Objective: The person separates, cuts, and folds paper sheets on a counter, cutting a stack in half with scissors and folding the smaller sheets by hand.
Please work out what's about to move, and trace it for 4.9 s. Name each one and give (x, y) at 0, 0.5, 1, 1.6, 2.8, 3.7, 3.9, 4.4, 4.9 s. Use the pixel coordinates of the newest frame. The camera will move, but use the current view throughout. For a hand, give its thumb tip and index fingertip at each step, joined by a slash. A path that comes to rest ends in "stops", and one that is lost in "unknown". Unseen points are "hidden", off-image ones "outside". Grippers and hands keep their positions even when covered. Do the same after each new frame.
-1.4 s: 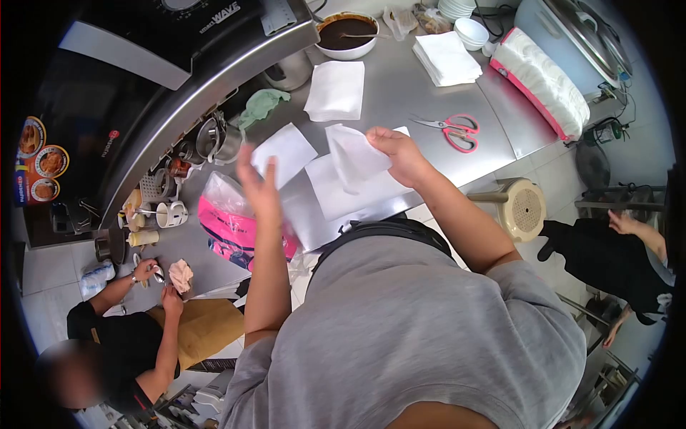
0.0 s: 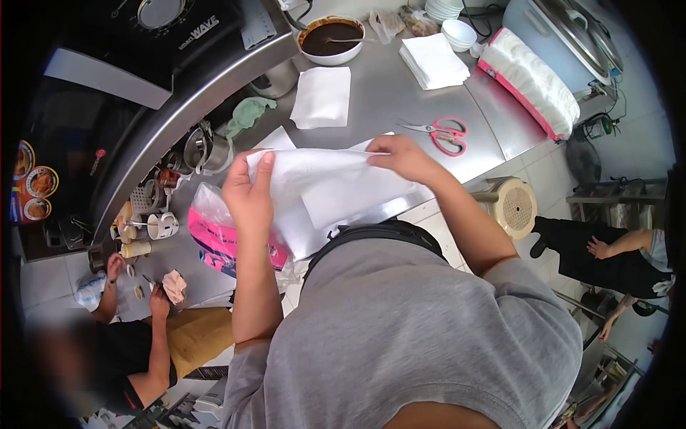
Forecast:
white paper sheet: (319, 184) (354, 178) (350, 177) (350, 177) (350, 177) (350, 177) (350, 177) hidden hidden
white paper sheet: (274, 140) (274, 140) (265, 153) (261, 137) (302, 167) (335, 211) (348, 202) (352, 178) (334, 182)
left hand: (268, 155)/(268, 152) (307, 177)/(300, 184) (277, 177)/(273, 173) (263, 152)/(280, 146) (283, 163)/(313, 151) (286, 164)/(328, 167) (309, 185)/(322, 180) (314, 161)/(313, 152) (296, 149)/(293, 145)
right hand: (373, 161)/(371, 151) (390, 154)/(398, 142) (363, 183)/(359, 169) (308, 175)/(308, 165) (341, 138)/(331, 146) (381, 180)/(359, 182) (396, 170)/(368, 165) (431, 143)/(407, 149) (386, 154)/(387, 144)

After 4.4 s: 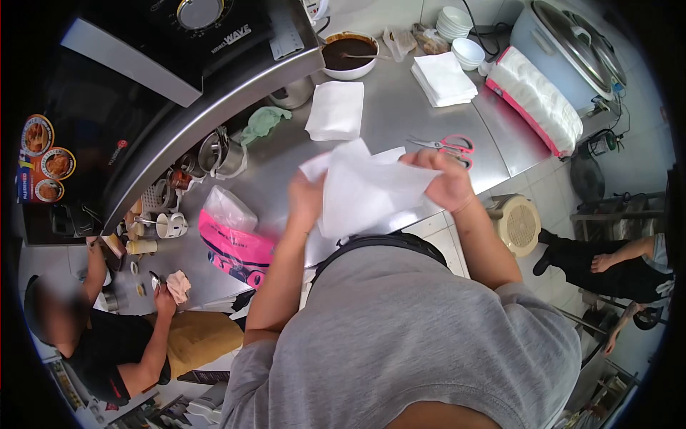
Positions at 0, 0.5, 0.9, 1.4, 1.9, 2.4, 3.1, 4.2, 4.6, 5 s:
white paper sheet: (367, 187) (350, 189) (357, 188) (362, 188) stops
left hand: (328, 170)/(328, 163) (315, 157)/(312, 154) (320, 187)/(317, 186) (316, 184)/(309, 193) (320, 185)/(313, 192) (288, 178)/(280, 167) (543, 428)/(545, 410) outside (581, 398)/(580, 377) (618, 343)/(615, 315)
right hand: (440, 157)/(417, 162) (397, 167)/(398, 157) (401, 169)/(404, 164) (399, 163)/(405, 152) (337, 163)/(335, 146) (312, 153)/(312, 153) (303, 216)/(306, 216) (400, 177)/(402, 178) (366, 171)/(369, 173) (331, 213)/(335, 214)

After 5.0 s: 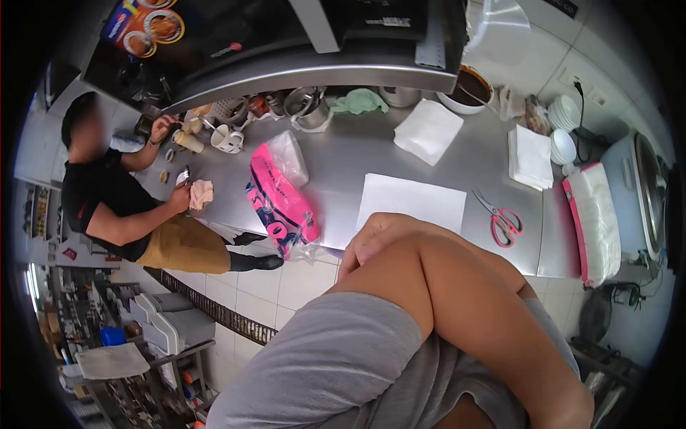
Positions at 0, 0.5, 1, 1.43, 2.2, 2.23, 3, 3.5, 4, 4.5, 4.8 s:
white paper sheet: hidden (422, 124) (423, 126) (424, 127) (387, 183) (387, 183) (414, 204) (424, 180) (410, 191) (417, 198) (410, 214)
left hand: outside (541, 399)/(569, 373) (338, 227)/(345, 219) (370, 216)/(381, 209) (375, 175)/(402, 178) (373, 175)/(402, 178) (394, 183)/(397, 169) (385, 218)/(399, 201) (399, 207)/(398, 200) (410, 208)/(403, 198) (378, 179)/(379, 175)
right hand: (383, 214)/(385, 217) (398, 157)/(402, 143) (422, 147)/(424, 141) (425, 145)/(424, 144) (393, 184)/(387, 188) (393, 186)/(387, 190) (450, 181)/(441, 189) (461, 187)/(445, 180) (413, 218)/(423, 177) (420, 210)/(430, 172) (461, 207)/(463, 199)

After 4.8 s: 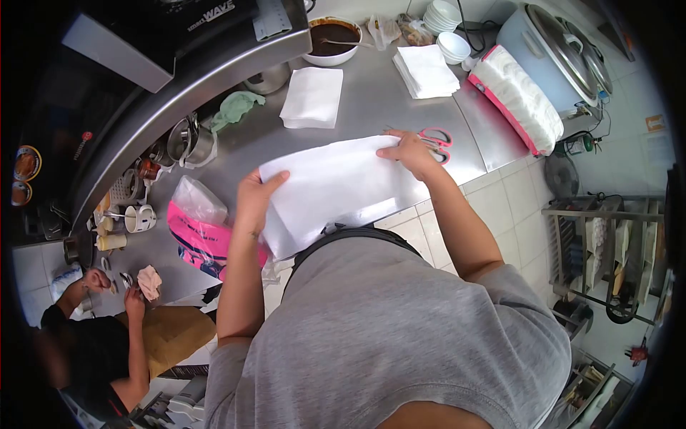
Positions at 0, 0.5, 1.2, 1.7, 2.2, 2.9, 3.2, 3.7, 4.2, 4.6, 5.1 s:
pink-handled scissors: (433, 143) (433, 143) (433, 143) (433, 143) (433, 143) (434, 156) (440, 172) (414, 262) (394, 257) (391, 256) (382, 243)
stack of unfolded white paper sheets: (333, 189) (333, 189) (333, 189) (359, 173) (353, 176) (360, 192) (359, 199) (359, 199) (360, 203) stops
white paper sheet: (334, 189) (336, 180) (346, 174) hidden hidden hidden hidden hidden hidden hidden hidden
left hand: (286, 174)/(285, 169) (287, 185)/(279, 179) (354, 200)/(347, 166) (341, 174)/(332, 154) (340, 179)/(316, 158) (356, 201)/(331, 175) (371, 243)/(365, 231) (363, 226)/(367, 228) (363, 229)/(364, 230) (366, 232)/(364, 234) (369, 228)/(366, 230)
right hand: (381, 153)/(379, 144) (378, 159)/(383, 144) (425, 152)/(420, 137) (387, 140)/(385, 131) (385, 135)/(382, 135) (446, 175)/(448, 161) (445, 191)/(450, 174) (405, 266)/(403, 258) (386, 259)/(382, 258) (382, 255)/(377, 255) (373, 244)/(373, 248)

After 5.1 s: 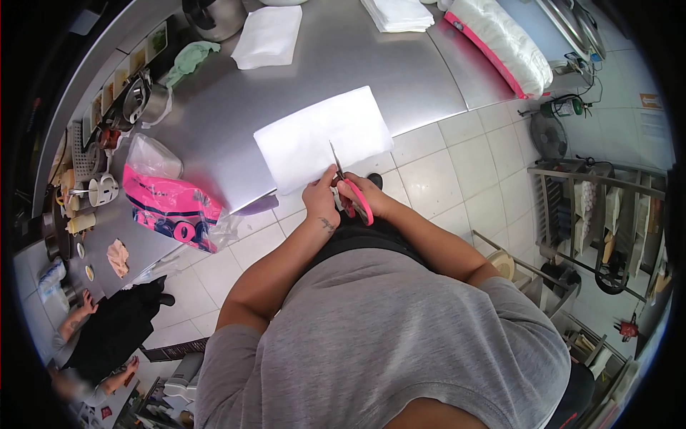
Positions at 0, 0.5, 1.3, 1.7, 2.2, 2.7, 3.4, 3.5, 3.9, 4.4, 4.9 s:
pink-handled scissors: (348, 184) (345, 183) (343, 177) (345, 177) (343, 173) (339, 173) (352, 183) (354, 188) (373, 192) (378, 202) (384, 207)
stack of unfolded white paper sheets: (323, 138) (321, 137) (320, 135) (322, 137) (325, 135) (327, 140) (330, 146) (332, 152) (331, 150) (340, 157) (332, 156)
left hand: (331, 166)/(329, 170) (329, 166)/(328, 171) (329, 165)/(328, 165) (330, 176)/(333, 182) (321, 146)/(308, 120) unknown
right hand: (336, 183)/(338, 190) (333, 181)/(338, 191) (328, 173)/(337, 187) (332, 177)/(340, 188) (327, 173)/(340, 188) (320, 174)/(337, 188) (335, 186)/(349, 199) (341, 189)/(352, 203) (360, 203)/(362, 201) (366, 224)/(350, 185) (368, 237)/(353, 193)

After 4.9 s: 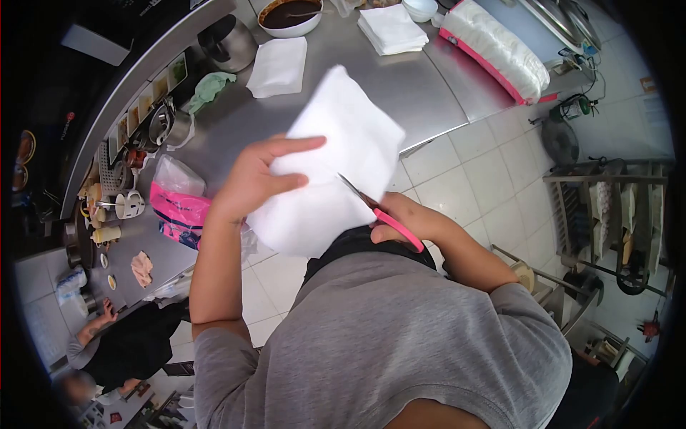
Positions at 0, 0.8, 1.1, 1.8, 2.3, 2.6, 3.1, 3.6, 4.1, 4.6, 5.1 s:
pink-handled scissors: (379, 213) (329, 144) (334, 151) (354, 160) (356, 153) (387, 96) (388, 87) (388, 87) (388, 87) (388, 87) (398, 94)
stack of unfolded white paper sheets: (327, 168) (307, 161) (304, 168) (319, 175) (322, 171) (325, 161) (339, 163) (323, 156) (322, 150) stops
left hand: (303, 184)/(318, 142) (279, 156)/(274, 139) (283, 143)/(279, 145) (295, 168)/(292, 171) (305, 180)/(295, 158) (323, 192)/(317, 162) (311, 195)/(313, 176) (287, 150)/(285, 135) (331, 193)/(303, 151) (325, 167)/(311, 144) (333, 190)/(321, 156)
right hand: (366, 240)/(355, 204) (336, 153)/(329, 138) (345, 159)/(332, 144) (366, 168)/(352, 153) (365, 163)/(355, 146) (385, 106)/(393, 89) (369, 157)/(359, 139) (354, 128)/(357, 113) (321, 136)/(316, 143) (340, 144)/(330, 138) (400, 121)/(401, 109)

